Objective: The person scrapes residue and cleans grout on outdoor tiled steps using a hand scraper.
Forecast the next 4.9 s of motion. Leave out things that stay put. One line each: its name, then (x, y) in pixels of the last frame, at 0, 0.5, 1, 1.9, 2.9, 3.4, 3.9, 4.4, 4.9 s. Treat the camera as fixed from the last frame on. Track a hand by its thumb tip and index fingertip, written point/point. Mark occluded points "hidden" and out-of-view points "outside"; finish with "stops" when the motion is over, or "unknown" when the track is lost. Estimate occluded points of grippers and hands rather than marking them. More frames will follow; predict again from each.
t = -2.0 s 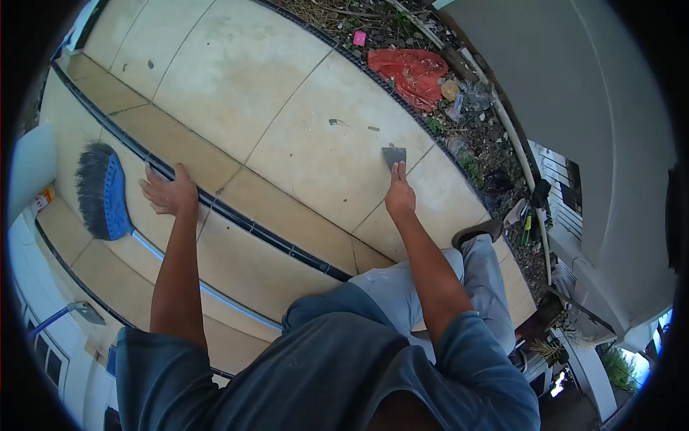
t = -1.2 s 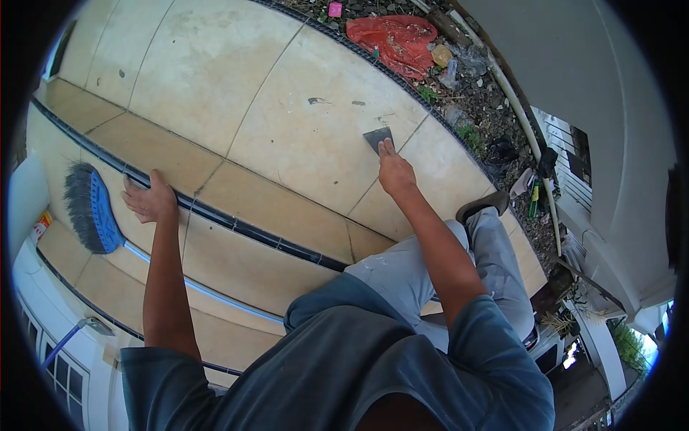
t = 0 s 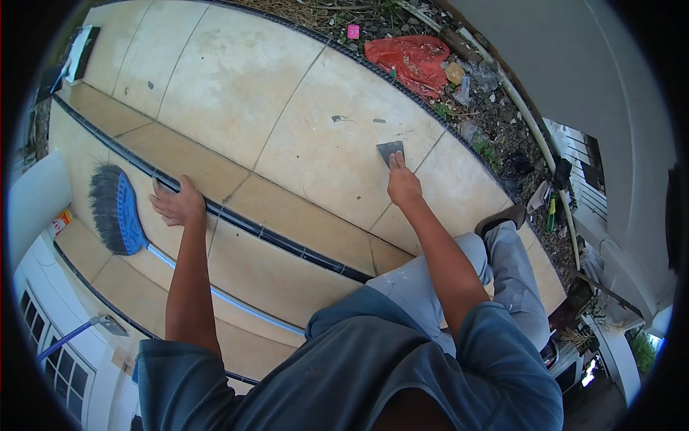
metal hand scraper: (392, 153) (381, 141) (373, 134) (382, 148) (371, 139) (370, 137) (368, 128) (366, 133) (366, 137)
right hand: (397, 176)/(396, 156) (385, 162)/(385, 146) (377, 149)/(378, 131) (384, 160)/(388, 138) (384, 153)/(373, 132) (380, 161)/(371, 139) (379, 150)/(368, 125) (375, 159)/(366, 136) (378, 159)/(367, 133)

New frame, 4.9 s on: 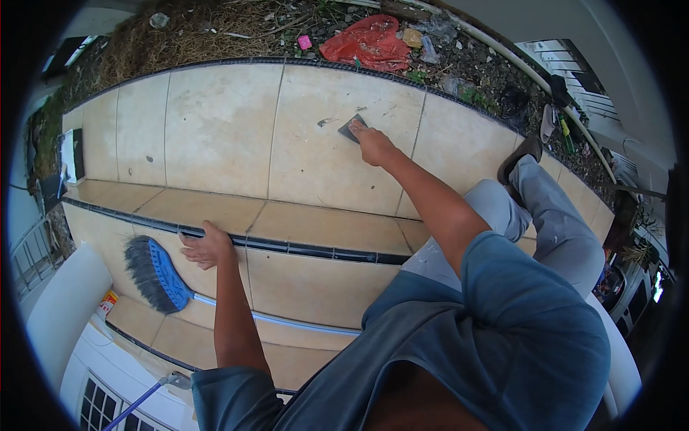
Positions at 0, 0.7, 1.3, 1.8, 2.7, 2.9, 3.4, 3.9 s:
metal hand scraper: (353, 129) (357, 128) (356, 126) (361, 117) (366, 115) (367, 114) (368, 124) (367, 122)
right hand: (373, 144)/(353, 125) (375, 143)/(356, 124) (370, 141)/(357, 123) (373, 131)/(362, 112) (378, 131)/(369, 115) (377, 128)/(368, 113) (373, 132)/(369, 120) (374, 132)/(368, 118)

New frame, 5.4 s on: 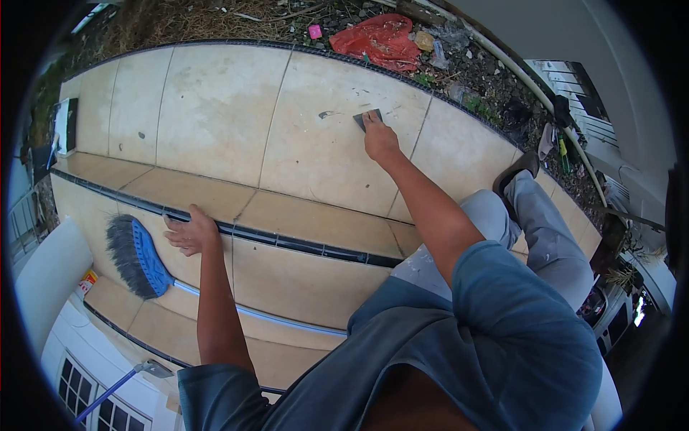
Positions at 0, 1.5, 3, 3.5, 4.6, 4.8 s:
metal hand scraper: (368, 120) (384, 125) (408, 103) (414, 111) (400, 152) (380, 107)
right hand: (371, 128)/(367, 114) (393, 142)/(391, 126) (414, 120)/(412, 105) (422, 127)/(420, 113) (406, 164)/(406, 147) (384, 130)/(383, 110)

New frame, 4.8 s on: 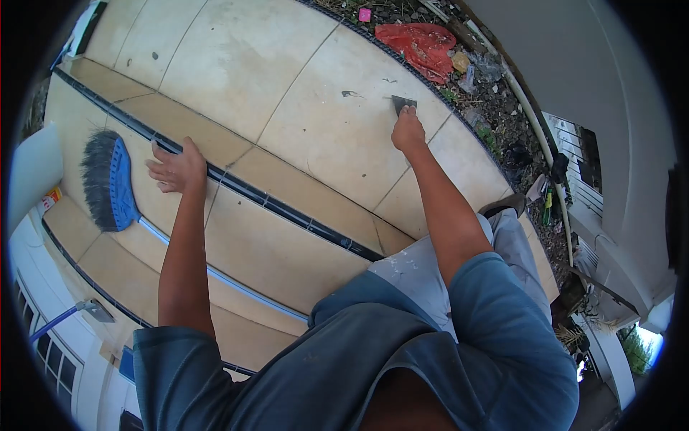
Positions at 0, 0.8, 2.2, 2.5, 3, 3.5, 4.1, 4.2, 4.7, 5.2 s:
metal hand scraper: (404, 106) (347, 111) (338, 116) (333, 110) (323, 108) (322, 108) (371, 180) (372, 180) (381, 174) (361, 182)
right hand: (401, 128)/(405, 109) (354, 124)/(352, 107) (344, 123)/(341, 110) (342, 121)/(338, 106) (333, 123)/(329, 104) (329, 117)/(327, 103) (384, 195)/(371, 176) (386, 194)/(374, 177) (397, 185)/(381, 172) (378, 191)/(362, 182)

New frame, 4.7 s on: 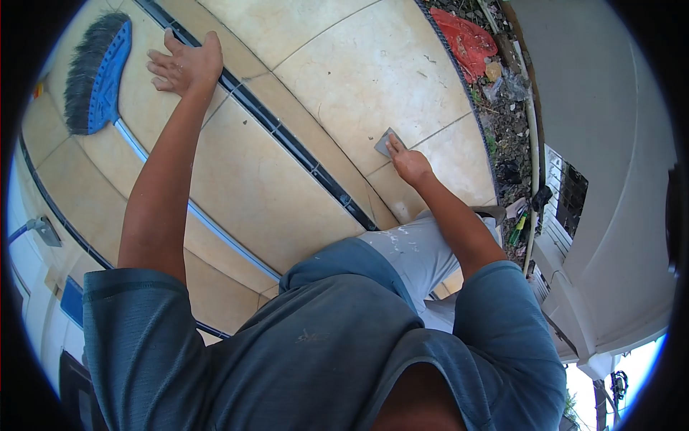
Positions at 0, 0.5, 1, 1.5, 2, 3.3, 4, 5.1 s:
metal hand scraper: (390, 143) (367, 144) (391, 143) (384, 138) (381, 141) (346, 126) (385, 95) (383, 58)
right hand: (402, 159)/(390, 140) (382, 158)/(368, 144) (403, 160)/(391, 143) (398, 155)/(384, 138) (394, 157)/(379, 141) (352, 138)/(342, 119) (380, 112)/(386, 92) (384, 71)/(384, 68)

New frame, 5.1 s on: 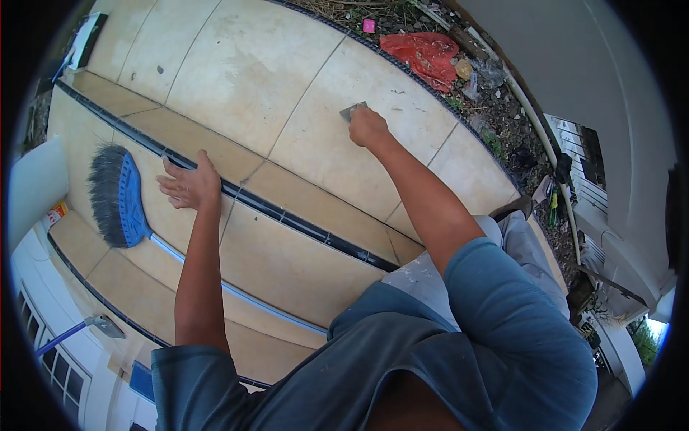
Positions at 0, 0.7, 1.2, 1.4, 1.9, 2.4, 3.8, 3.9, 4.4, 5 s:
metal hand scraper: (353, 112) (334, 96) (367, 129) (348, 66) (342, 51) (345, 55) (392, 131) (393, 112) (439, 143) (431, 145)
left hand: (201, 154)/(163, 161) (202, 154)/(163, 161) (202, 154)/(163, 160) (202, 154)/(162, 161) (201, 152)/(161, 158) (202, 153)/(163, 159) (201, 150)/(163, 158) (203, 152)/(164, 161) (201, 149)/(162, 159) (239, 136)/(223, 110)
right hand: (359, 125)/(359, 120) (336, 105)/(338, 95) (366, 143)/(368, 126) (349, 80)/(350, 68) (347, 61)/(344, 51) (355, 64)/(349, 55) (389, 144)/(392, 127) (389, 126)/(393, 109) (433, 143)/(444, 133) (428, 158)/(424, 146)

